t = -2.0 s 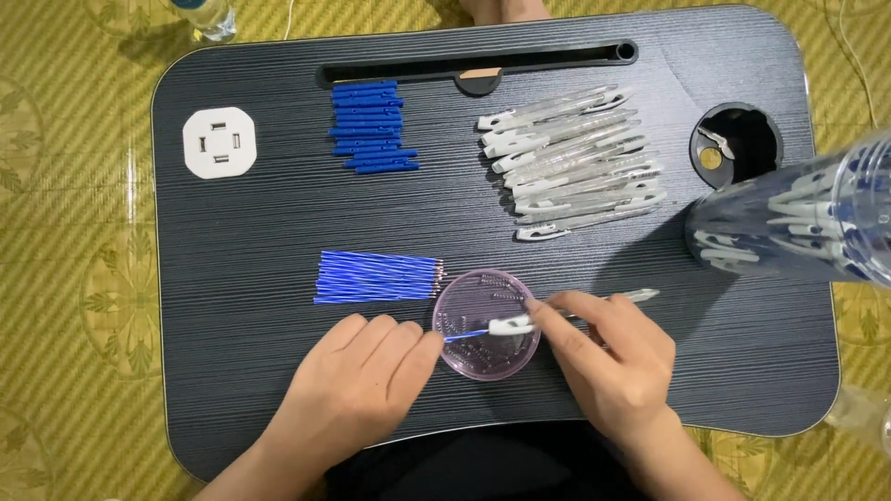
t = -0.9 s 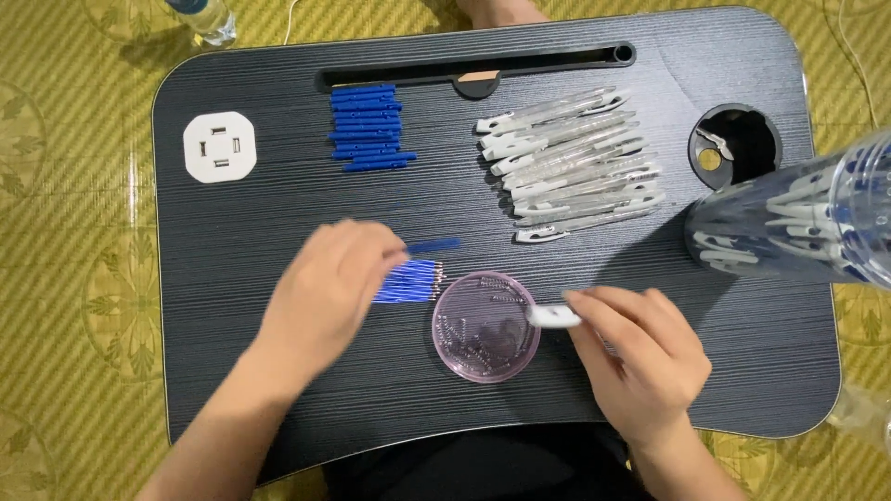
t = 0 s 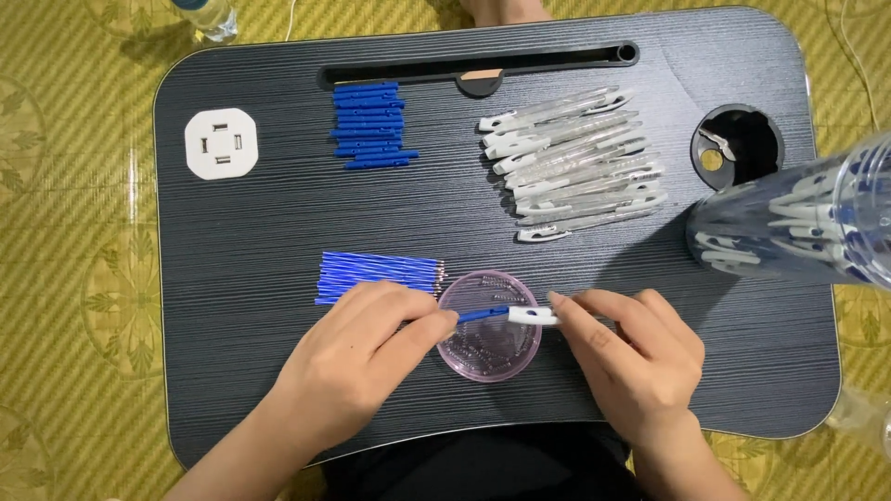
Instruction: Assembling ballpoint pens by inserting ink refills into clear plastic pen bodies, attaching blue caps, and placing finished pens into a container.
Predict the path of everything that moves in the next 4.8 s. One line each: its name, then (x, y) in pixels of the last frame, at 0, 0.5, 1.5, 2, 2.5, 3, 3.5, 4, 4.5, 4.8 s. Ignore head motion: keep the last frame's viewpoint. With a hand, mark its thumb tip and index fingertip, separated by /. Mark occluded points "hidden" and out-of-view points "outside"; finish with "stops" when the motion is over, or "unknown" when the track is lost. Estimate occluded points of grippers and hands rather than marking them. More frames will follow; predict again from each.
clear pen body with white clip: (585, 317) (577, 329) (636, 378) hidden hidden hidden hidden hidden hidden hidden
clear pen body with white clip: (585, 224) (585, 224) (585, 224) (585, 224) (585, 224) (614, 287) (608, 296) (599, 289) (579, 318) (648, 324)
blue plastic pen cap: (479, 315) (488, 339) hidden hidden hidden hidden hidden hidden hidden hidden
small metal spring: hidden hidden hidden hidden hidden hidden hidden (507, 318) (502, 340) hidden
left hand: (435, 322)/(446, 317) (456, 348)/(455, 341) (475, 397)/(480, 320) (403, 359)/(425, 316) (418, 308)/(430, 293) (442, 288)/(474, 284) (433, 292)/(474, 288) (479, 323)/(478, 331) (496, 339)/(486, 316) (416, 307)/(410, 305)
right hand: (561, 301)/(558, 297) (544, 327)/(544, 312) (582, 389)/(586, 327) outside (695, 257)/(691, 254) (602, 289)/(610, 289) (587, 286)/(578, 279) (577, 280)/(559, 275) (550, 322)/(538, 302) (617, 321)/(614, 311)

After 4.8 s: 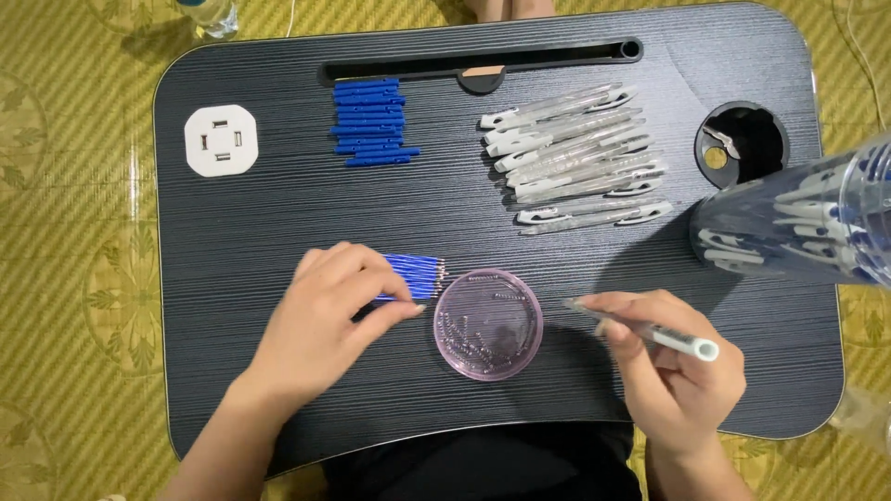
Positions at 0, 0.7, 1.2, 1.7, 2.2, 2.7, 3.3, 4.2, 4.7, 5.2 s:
clear pen body with white clip: (643, 328) (634, 322) (594, 275) (591, 201) (573, 200) (583, 212) (584, 204) (580, 199) (583, 192) (580, 189)
thin blue ink refill: hidden hidden (426, 261) (445, 198) (456, 207) (528, 214) hidden hidden hidden hidden
blue plastic pen cap: (377, 161) (377, 161) (377, 161) (377, 161) (377, 161) (377, 161) (382, 161) (415, 197) (462, 188) (473, 205)
bunch of blue ink refills: (390, 277) (382, 254) (392, 249) (391, 272) stops
left hand: (412, 308)/(406, 306) (385, 269)/(372, 280) (413, 261)/(400, 280) (442, 208)/(433, 205) (455, 213)/(445, 206) (493, 255)/(446, 212) (384, 167)/(364, 156) (401, 192)/(396, 189) (427, 198)/(435, 190) (441, 211)/(448, 204)
right hand: (613, 323)/(611, 313) (607, 315)/(606, 306) (581, 267)/(566, 250) (574, 199)/(568, 186) (558, 188)/(548, 187) (559, 200)/(551, 186) (584, 197)/(583, 179) (562, 185)/(554, 170) (562, 189)/(549, 169) (559, 187)/(545, 168)

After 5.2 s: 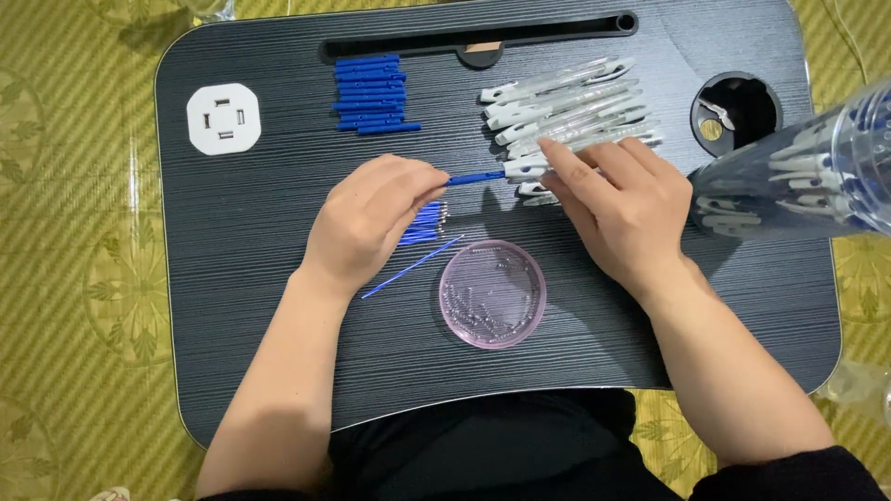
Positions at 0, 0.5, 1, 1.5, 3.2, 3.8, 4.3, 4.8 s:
clear pen body with white clip: (578, 160) (576, 189) (590, 209) (582, 381) hidden hidden hidden hidden
clear pen body with white clip: (597, 192) (597, 192) (597, 192) (597, 192) (597, 192) (651, 274) (664, 269) (678, 264)
thin blue ink refill: (414, 266) (414, 266) (414, 266) (414, 266) (414, 266) (416, 270) (456, 280) (453, 282)
blue plastic pen cap: (473, 178) (482, 198) hidden hidden hidden hidden hidden hidden
left hand: (441, 190)/(447, 181) (464, 194)/(450, 187) (494, 233)/(491, 252) (501, 392)/(520, 380) (438, 318)/(436, 311) (399, 278)/(394, 286) (410, 317)/(447, 273) (404, 295)/(439, 280)
right hand: (556, 165)/(542, 145) (534, 205)/(525, 176) (554, 204)/(532, 218) (568, 393)/(593, 419) unknown

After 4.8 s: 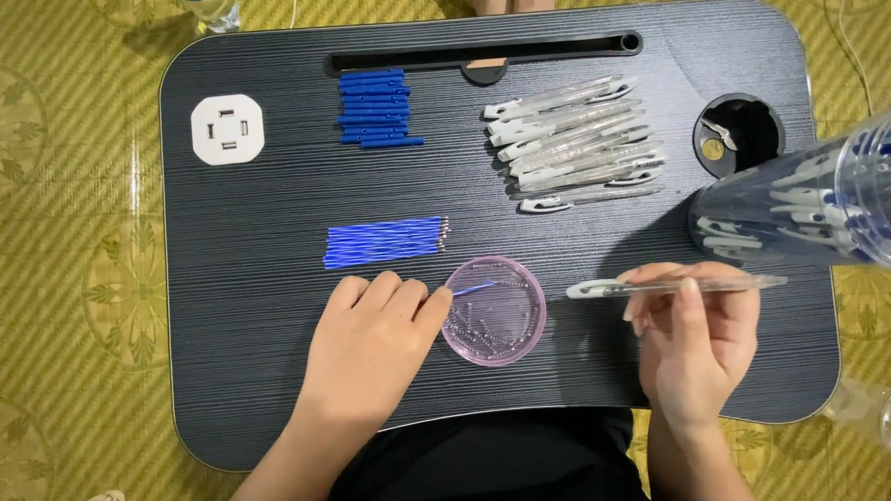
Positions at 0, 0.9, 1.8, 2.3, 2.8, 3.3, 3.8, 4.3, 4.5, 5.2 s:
clear pen body with white clip: (675, 285) (682, 283) (634, 273) (626, 276) (630, 279) (627, 331) (603, 361) (629, 357) (643, 346) (633, 297)
thin blue ink refill: (451, 295) (463, 301) (493, 320) (504, 322) (489, 322) (470, 322) (469, 325) (474, 325) (467, 324) (466, 323)
round pink dish of springs: (493, 312) (493, 312) (517, 318) stops
left hand: (402, 306)/(438, 292) (418, 304)/(454, 295) (444, 318)/(473, 316) (442, 328)/(477, 335) (465, 329)/(473, 322) (449, 331)/(460, 322) (447, 336)/(456, 328) (446, 336)/(455, 328) (443, 334)/(453, 327) (438, 334)/(452, 324)
right hand: (689, 286)/(683, 281) (698, 283)/(694, 277) (658, 273)/(649, 271) (650, 273)/(641, 271) (659, 273)/(647, 271) (644, 326)/(638, 327) (609, 375)/(609, 354) (635, 369)/(635, 350) (659, 351)/(660, 342) (671, 288)/(655, 286)

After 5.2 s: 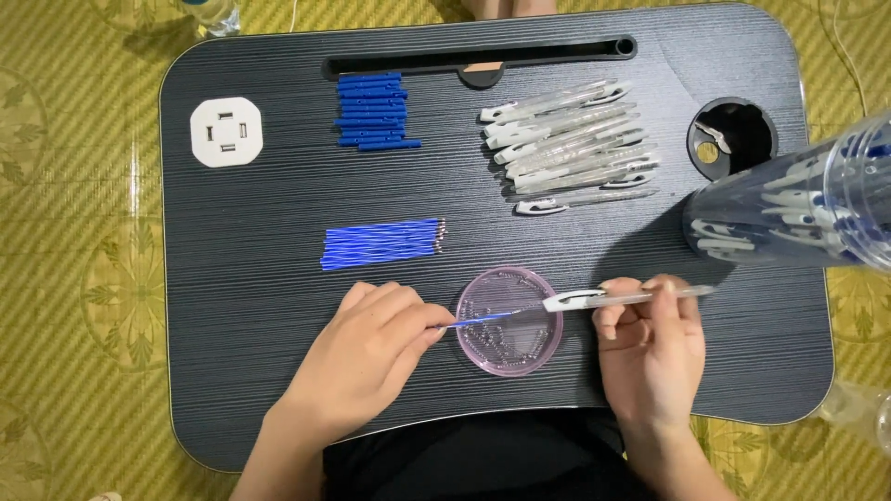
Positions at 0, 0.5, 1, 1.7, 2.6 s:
clear pen body with white clip: (628, 296) (590, 307) (612, 310) (603, 296) (571, 330)
thin blue ink refill: (462, 323) (486, 327) hidden hidden hidden
blue plastic pen cap: (388, 145) (388, 145) (388, 145) (472, 274) (457, 320)
left hand: (435, 333)/(449, 324) (466, 341)/(470, 322) (399, 193)/(397, 183) (467, 286)/(479, 267) (467, 326)/(447, 303)
right hand: (666, 289)/(650, 286) (621, 297)/(611, 304) (639, 294)/(625, 292) (637, 296)/(627, 299) (604, 335)/(595, 325)

